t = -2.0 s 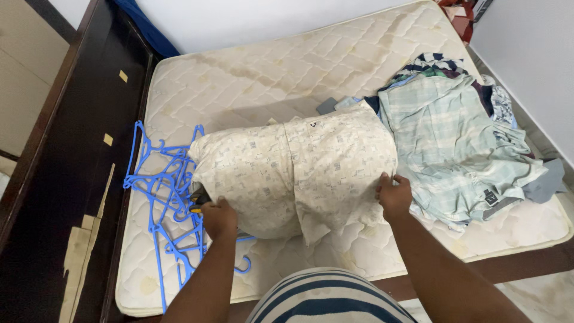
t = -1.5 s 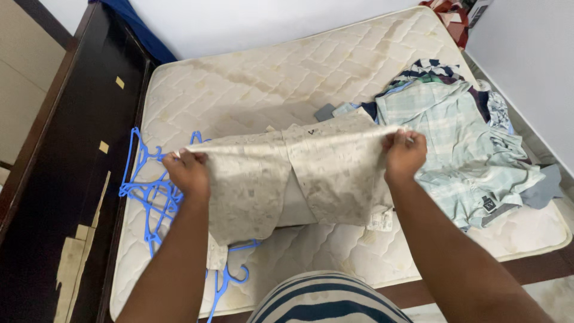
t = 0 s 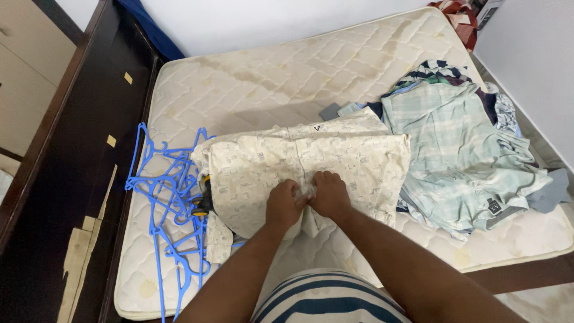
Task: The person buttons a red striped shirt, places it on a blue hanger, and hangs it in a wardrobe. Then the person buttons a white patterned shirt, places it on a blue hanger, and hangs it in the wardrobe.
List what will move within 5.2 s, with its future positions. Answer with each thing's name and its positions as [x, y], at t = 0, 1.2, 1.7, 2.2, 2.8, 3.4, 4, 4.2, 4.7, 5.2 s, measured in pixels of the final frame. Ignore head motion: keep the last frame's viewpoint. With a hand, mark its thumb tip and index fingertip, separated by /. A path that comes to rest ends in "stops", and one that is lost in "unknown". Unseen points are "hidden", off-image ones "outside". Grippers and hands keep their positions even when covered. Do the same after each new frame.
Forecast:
white patterned shirt: [299, 170] [301, 171] [306, 172] [305, 170] [305, 169] [304, 169] [301, 176] [301, 173] [299, 159] [300, 158]
left hand: [306, 198]/[297, 189] [301, 191]/[301, 186] [312, 190]/[311, 185] [313, 191]/[312, 188] [312, 189]/[312, 188] [307, 184]/[307, 185] [231, 189]/[208, 193] [223, 187]/[211, 192] [221, 135]/[199, 130] [279, 172]/[277, 164]
right hand: [308, 199]/[316, 183] [320, 181]/[320, 184] [316, 191]/[319, 185] [321, 189]/[320, 186] [321, 192]/[318, 185] [315, 188]/[315, 183] [389, 178]/[398, 187] [395, 175]/[391, 187] [361, 127]/[382, 105] [325, 166]/[326, 157]

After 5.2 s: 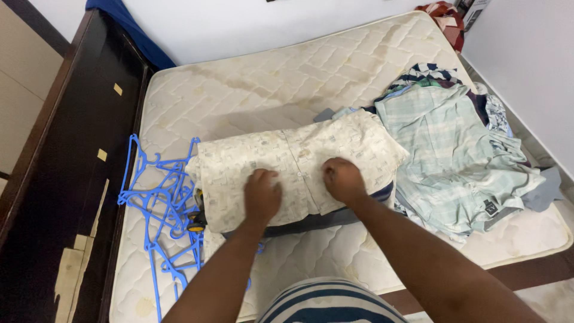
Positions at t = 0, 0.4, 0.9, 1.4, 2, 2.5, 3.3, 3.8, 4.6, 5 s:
white patterned shirt: [299, 170] [299, 168] [297, 167] [300, 165] [303, 164] [300, 161] [299, 164] [298, 169] [304, 187] [301, 206]
left hand: [277, 186]/[276, 177] [300, 181]/[298, 181] [299, 180]/[298, 184] [303, 177]/[299, 173] [304, 178]/[297, 172] [302, 182]/[297, 167] [304, 180]/[296, 170] [321, 200]/[320, 198] [296, 174]/[280, 173] [297, 194]/[288, 194]
right hand: [324, 177]/[325, 168] [303, 185]/[315, 181] [310, 177]/[309, 184] [315, 175]/[311, 179] [313, 174]/[308, 178] [310, 183]/[308, 179] [311, 182]/[310, 179] [323, 169]/[324, 156] [320, 219]/[319, 211] [312, 245]/[318, 241]

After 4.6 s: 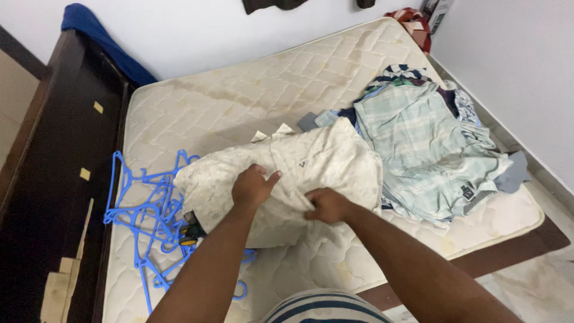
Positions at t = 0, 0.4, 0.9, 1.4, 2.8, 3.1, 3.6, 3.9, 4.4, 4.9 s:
white patterned shirt: [289, 188] [287, 208] [289, 217] [282, 235] [320, 264] [319, 281] [328, 309] [335, 313] [350, 321] outside
blue plastic hanger: hidden [274, 139] [279, 160] [280, 169] [287, 209] [273, 213] [285, 227] [280, 231] [275, 251] [226, 322]
left hand: [280, 176]/[265, 177] [282, 196]/[274, 197] [297, 241]/[286, 244] [262, 183]/[254, 172] [276, 231]/[260, 225] [246, 262]/[224, 261] [251, 298]/[227, 312] [255, 317]/outside outside outside
right hand: [307, 218]/[305, 211] [301, 245]/[306, 241] [306, 197]/[308, 164] [308, 218]/[311, 183] [303, 210]/[308, 197] [291, 218]/[298, 202] [301, 231]/[306, 208] [317, 232]/[319, 207] [325, 242]/[316, 224] [285, 256]/[279, 244]

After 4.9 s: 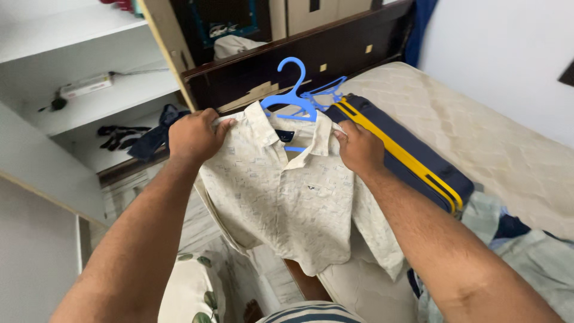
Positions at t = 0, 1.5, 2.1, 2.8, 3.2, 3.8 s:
white patterned shirt: [287, 193] [152, 164] [117, 140] [84, 117] [29, 97] outside
blue plastic hanger: [290, 99] [129, 93] [93, 80] [51, 55] outside outside
left hand: [233, 122]/[215, 122] [97, 155]/[63, 132] [67, 135]/[30, 121] [21, 109]/outside outside outside
right hand: [336, 133]/[341, 125] [182, 106]/[191, 104] [166, 107]/[149, 82] [127, 83]/[108, 56] [77, 57]/[59, 32] [18, 14]/outside

